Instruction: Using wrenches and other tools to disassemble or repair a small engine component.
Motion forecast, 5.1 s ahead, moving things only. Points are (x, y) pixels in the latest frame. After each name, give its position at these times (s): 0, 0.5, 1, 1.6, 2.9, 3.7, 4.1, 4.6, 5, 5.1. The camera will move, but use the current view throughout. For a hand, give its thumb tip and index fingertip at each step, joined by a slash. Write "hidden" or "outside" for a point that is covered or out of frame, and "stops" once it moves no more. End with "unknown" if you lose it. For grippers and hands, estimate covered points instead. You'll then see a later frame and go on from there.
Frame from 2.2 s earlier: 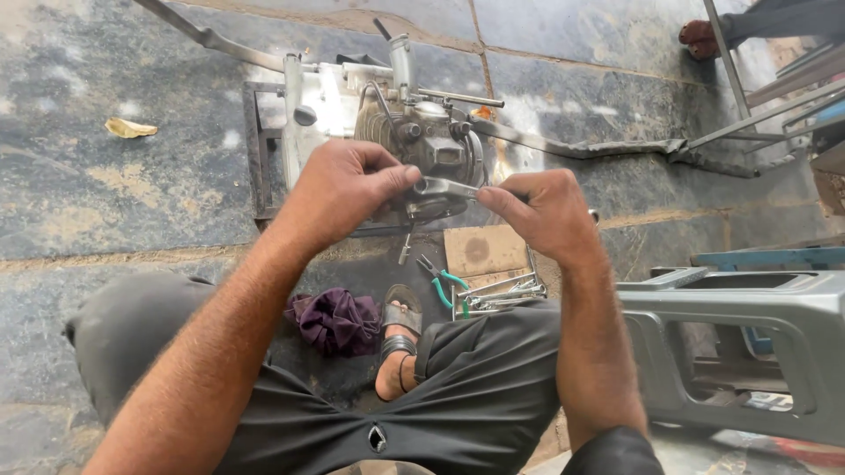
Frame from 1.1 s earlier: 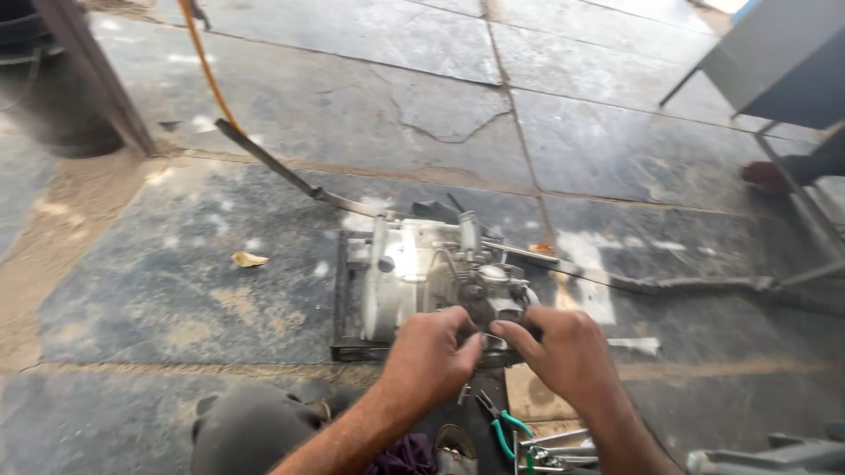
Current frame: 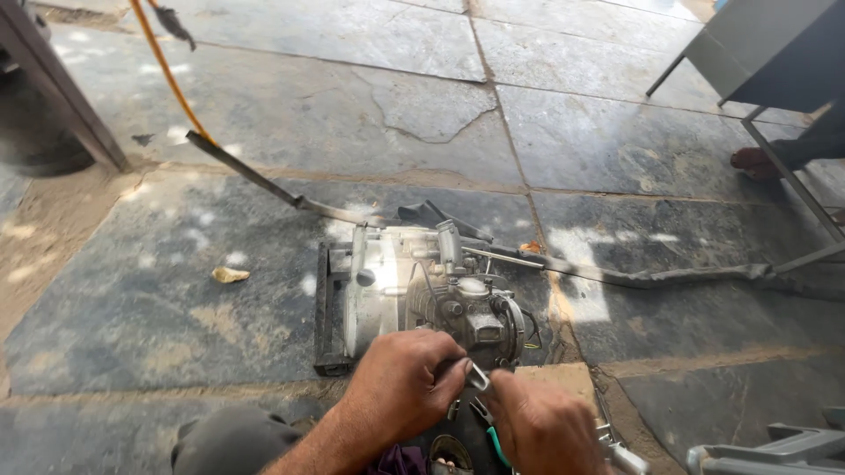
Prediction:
long silver ring spanner: (554, 420) (564, 341) (574, 377) (528, 417) (561, 380) (499, 443) (543, 409) (558, 340) (544, 336) (547, 342)
left hand: (465, 369)/(455, 367) (463, 364)/(450, 371) (464, 366)/(457, 356) (452, 352)/(448, 338) (444, 350)/(437, 345) (443, 352)/(441, 333) (442, 358)/(445, 338) (449, 364)/(435, 369) (447, 354)/(432, 370) (443, 353)/(425, 364)
right hand: (486, 394)/(498, 397) (505, 356)/(518, 350) (512, 369)/(512, 369) (481, 397)/(495, 394) (505, 374)/(511, 354) (470, 427)/(491, 406) (489, 404)/(498, 400) (515, 353)/(513, 338) (504, 347)/(502, 337) (503, 352)/(500, 341)

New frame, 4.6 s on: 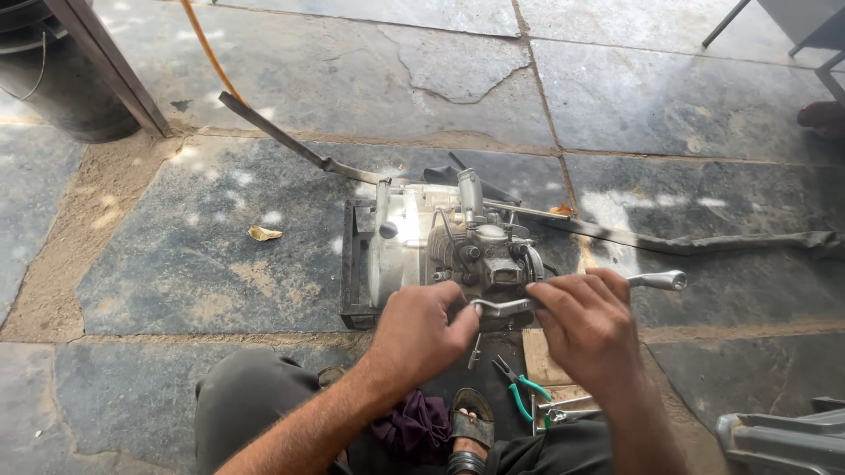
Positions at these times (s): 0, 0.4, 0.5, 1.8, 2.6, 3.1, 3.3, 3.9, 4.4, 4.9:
long silver ring spanner: (578, 292) (564, 288) (567, 294) (575, 293) (556, 340) (581, 287) (563, 351) (563, 319) (571, 285) (588, 300)
left hand: (471, 313)/(458, 319) (470, 305)/(455, 320) (466, 305)/(448, 315) (469, 306)/(464, 300) (472, 305)/(466, 299) (472, 294)/(469, 289) (478, 298)/(471, 294) (470, 300)/(462, 296) (468, 297)/(459, 288) (474, 305)/(464, 300)
right hand: (535, 305)/(534, 290) (525, 300)/(523, 289) (524, 304)/(520, 292) (528, 294)/(523, 284) (523, 322)/(522, 317) (539, 292)/(536, 287) (533, 337)/(532, 311) (529, 308)/(524, 304) (529, 290)/(528, 283) (535, 299)/(529, 293)

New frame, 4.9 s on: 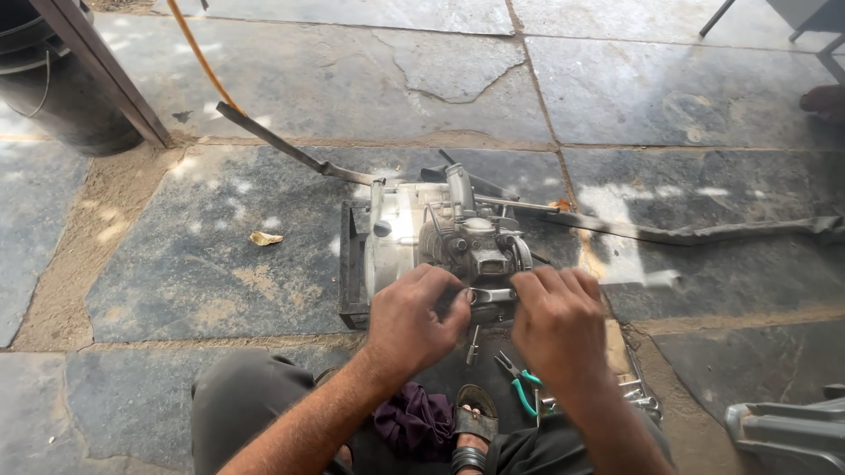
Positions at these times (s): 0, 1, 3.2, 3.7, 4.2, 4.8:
long silver ring spanner: (574, 286) (539, 364) (548, 283) (547, 285) (527, 329) (557, 308)
right hand: (522, 288)/(516, 283) (507, 337)/(506, 330) (517, 281)/(512, 286) (519, 286)/(507, 283) (512, 318)/(502, 310) (512, 291)/(487, 266)

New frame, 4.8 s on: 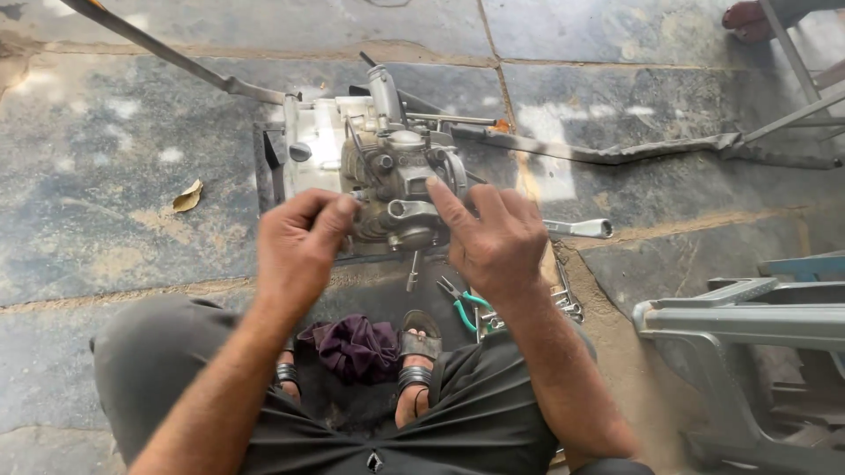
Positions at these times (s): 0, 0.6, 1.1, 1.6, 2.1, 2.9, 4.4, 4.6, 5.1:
long silver ring spanner: (502, 220) (493, 224) (488, 257) (497, 201) (494, 221) (485, 212) (212, 125) (151, 145) (136, 124)
left hand: (349, 201)/(351, 211) (398, 202)/(392, 202) (386, 205)/(383, 199) (386, 219)/(386, 217) (378, 247)/(375, 236) (357, 180)/(367, 199) outside/(89, 80) outside/(28, 131) outside/(43, 135)
right hand: (458, 206)/(432, 180) (453, 209)/(433, 182) (445, 245)/(456, 221) (428, 223)/(475, 218) (428, 220)/(464, 230) (427, 201)/(452, 211) (274, 280)/(284, 271) (206, 323)/(215, 307) (234, 318)/(230, 329)

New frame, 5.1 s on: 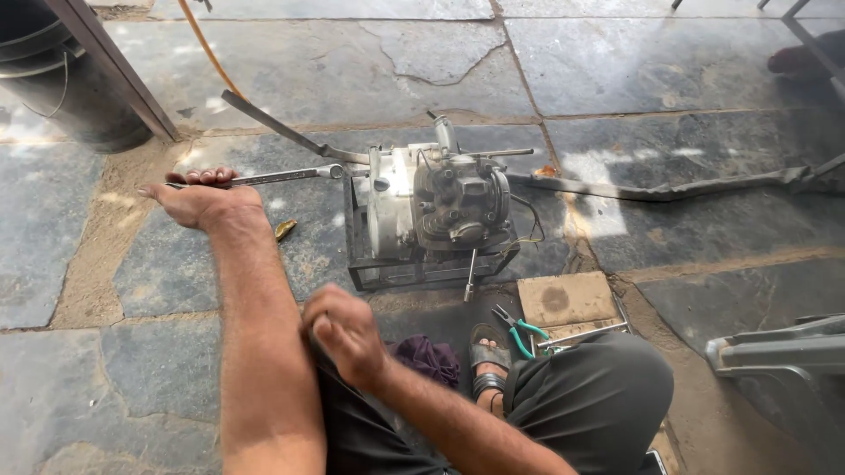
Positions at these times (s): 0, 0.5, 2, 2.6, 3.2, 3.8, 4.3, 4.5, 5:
long silver ring spanner: (248, 179) (254, 180) (234, 188) (488, 258) (504, 209) (504, 254) (501, 219) (507, 197) (501, 231)
left hand: (139, 200)/(188, 187) (141, 203)/(184, 188) (102, 190)/(149, 165) (394, 207)/(408, 218) (408, 220)/(408, 227) (416, 217)/(412, 227) (407, 212)/(406, 221) (413, 216)/(406, 221) (415, 221)/(414, 217)
right hand: (317, 326)/(308, 341) (315, 314)/(300, 324) (301, 380)/(314, 374) (475, 258)/(476, 259) (470, 213)/(503, 223) (447, 267)/(481, 263) (450, 216)/(488, 231) (445, 213)/(488, 210) (471, 226)/(478, 228)

